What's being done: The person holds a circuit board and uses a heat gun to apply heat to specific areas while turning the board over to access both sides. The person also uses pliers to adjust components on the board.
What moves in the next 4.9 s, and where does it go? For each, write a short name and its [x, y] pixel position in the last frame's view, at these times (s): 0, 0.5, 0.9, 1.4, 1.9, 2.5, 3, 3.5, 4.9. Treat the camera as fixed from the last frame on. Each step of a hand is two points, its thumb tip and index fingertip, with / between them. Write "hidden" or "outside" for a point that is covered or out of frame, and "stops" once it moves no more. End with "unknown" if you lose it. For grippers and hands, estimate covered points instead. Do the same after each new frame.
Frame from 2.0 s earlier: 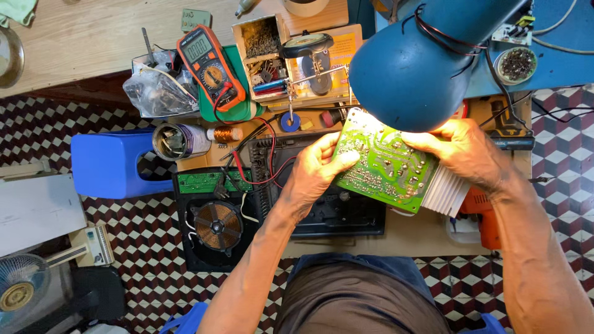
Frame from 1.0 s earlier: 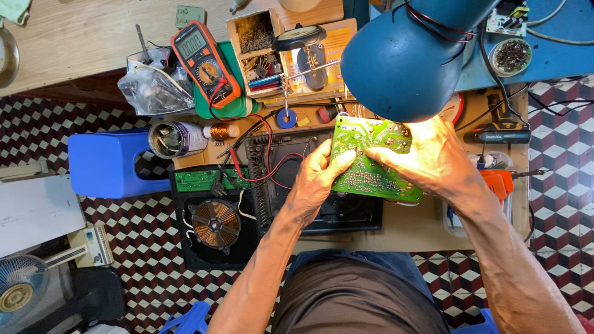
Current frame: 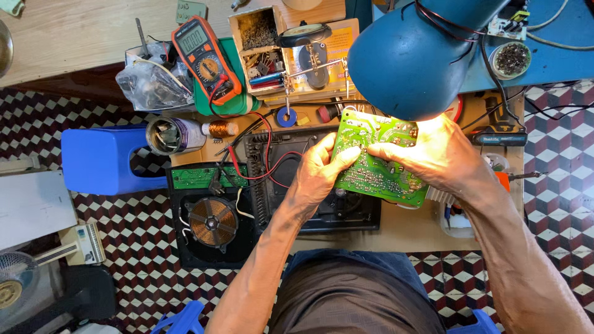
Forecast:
right hand: [375, 150]/[377, 130] [383, 144]/[387, 135] [383, 144]/[389, 128] [383, 148]/[383, 138] [381, 147]/[391, 140] [380, 148]/[387, 138] stops

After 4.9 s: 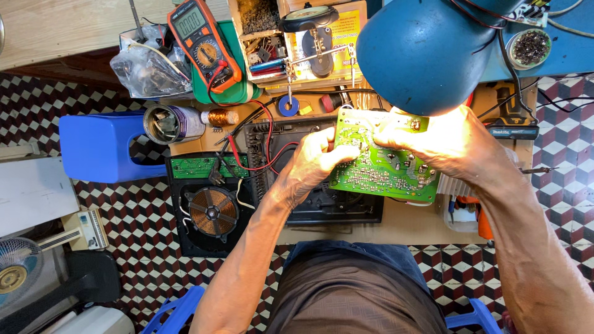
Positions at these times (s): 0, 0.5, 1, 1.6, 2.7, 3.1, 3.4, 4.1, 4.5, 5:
green circuit board with heat sink: [390, 156] [385, 150] [365, 140] [365, 140] [267, 157] [288, 170] [324, 197] [325, 210] [330, 214] [331, 222]
orange soldering gun: [481, 213] [481, 213] [481, 213] [481, 213] [481, 213] [481, 213] [528, 216] outside [542, 211] [548, 231]
left hand: [354, 151]/[361, 144] [343, 137]/[355, 122] [352, 130]/[359, 118] [352, 129]/[359, 118] [253, 156]/[256, 142] [276, 167]/[277, 147] [319, 195]/[310, 170] [322, 213]/[305, 192] [324, 218]/[309, 196] [322, 224]/[310, 203]
right hand: [384, 142]/[389, 131] [384, 128]/[389, 110] [378, 116]/[383, 106] [380, 118]/[388, 109] [536, 225]/[529, 216] [532, 234]/[517, 235] [466, 200]/[498, 191] [509, 227]/[547, 221] [486, 214]/[519, 203] [518, 191]/[524, 183]

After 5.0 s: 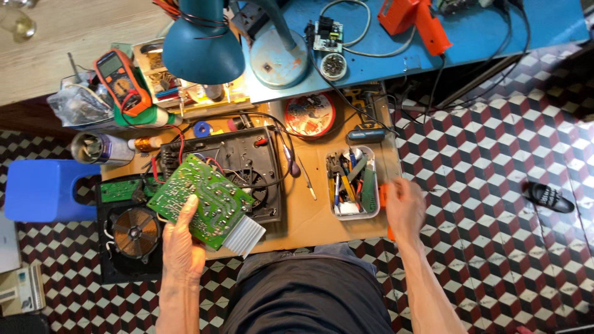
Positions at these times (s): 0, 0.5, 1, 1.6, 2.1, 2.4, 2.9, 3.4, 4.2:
green circuit board with heat sink: [206, 204] [199, 211] [188, 187] [197, 179] [204, 183] [204, 181] [210, 180] [237, 162] [231, 138]
long thin metal file: hidden hidden hidden hidden hidden hidden [353, 227] [366, 234] [286, 128]
blue-handled hand tool: hidden hidden [357, 207] [360, 163] [346, 168] stops
left hand: [192, 201]/[190, 190] [184, 207]/[186, 197] [177, 180]/[183, 173] [186, 172]/[195, 166] [196, 173]/[204, 168] [196, 174]/[205, 167] [203, 172]/[211, 166] [227, 152]/[239, 146] [232, 124]/[241, 119]
right hand: [388, 187]/[392, 181] [356, 143]/[358, 143] [376, 178]/[383, 168] [376, 171]/[383, 165] [355, 223]/[356, 225] [350, 218]/[355, 221] [359, 227]/[356, 229] [325, 222]/[325, 214] [246, 118]/[251, 113]

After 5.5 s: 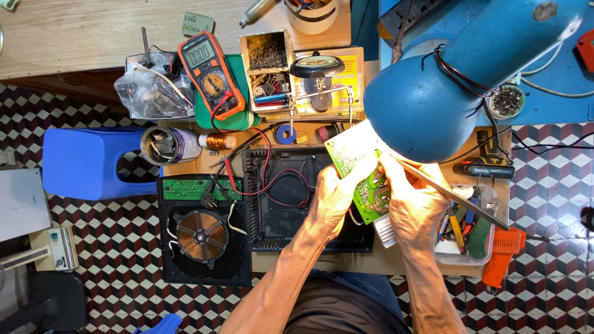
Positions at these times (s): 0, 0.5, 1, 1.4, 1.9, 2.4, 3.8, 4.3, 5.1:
green circuit board with heat sink: [367, 176] [365, 175] [365, 175] [363, 174] [366, 175] [371, 176] [315, 207] [356, 208] [423, 225]
long thin metal file: [445, 192] [452, 193] [454, 197] [457, 205] [462, 199] [467, 199] [488, 232] hidden hidden
left hand: [368, 163]/[376, 158] [369, 164]/[376, 158] [371, 164]/[379, 157] [370, 164]/[377, 155] [373, 166]/[380, 160] [377, 167]/[385, 162] [304, 191]/[310, 179] [336, 200]/[336, 184] [365, 240]/[382, 215]
right hand: [386, 159]/[392, 153] [390, 160]/[396, 158] [392, 158]/[401, 153] [394, 159]/[403, 157] [397, 157]/[406, 157] [400, 159]/[410, 160] [454, 248]/[473, 239] [460, 220]/[462, 215] [480, 220]/[473, 201]

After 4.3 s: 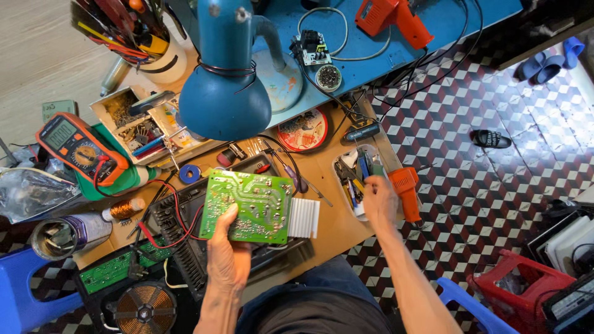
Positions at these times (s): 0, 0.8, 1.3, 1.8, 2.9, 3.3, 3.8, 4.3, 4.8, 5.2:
green circuit board with heat sink: [256, 208] [305, 196] [290, 159] [287, 151] [289, 155] stops
left hand: [232, 208]/[233, 195] [245, 228]/[264, 203] [241, 174]/[249, 161] [245, 166]/[251, 154] [247, 168]/[252, 156] [244, 165]/[254, 161] [250, 167]/[253, 156] [249, 167]/[254, 158] [249, 166]/[254, 156] [251, 166]/[252, 152]
right hand: [368, 182]/[370, 178] [351, 174]/[346, 162] [338, 139]/[335, 130] [331, 126]/[328, 117] [331, 131]/[330, 125] [335, 129]/[334, 121] [337, 134]/[335, 128] stops

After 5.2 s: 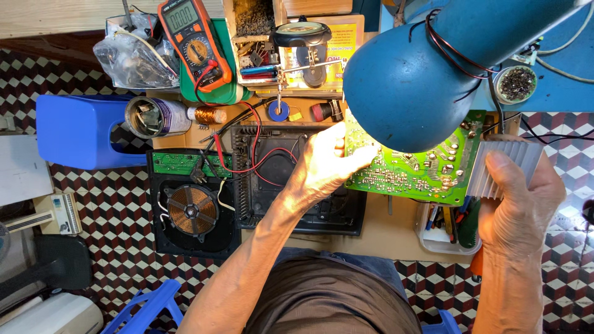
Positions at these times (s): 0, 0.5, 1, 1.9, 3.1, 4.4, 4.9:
green circuit board with heat sink: [425, 160] [420, 161] [412, 163] [406, 164] [417, 167] [354, 174] [365, 181]
left hand: [374, 151]/[378, 131] [361, 138]/[366, 136] [357, 137]/[368, 133] [344, 134]/[360, 130] [345, 135]/[359, 123] [346, 162]/[358, 164] [354, 158]/[369, 171]
right hand: [496, 164]/[495, 152] [492, 157]/[488, 148] [482, 161]/[476, 153] [471, 164]/[465, 151] [481, 180]/[481, 163] outside [577, 266]/[584, 220]

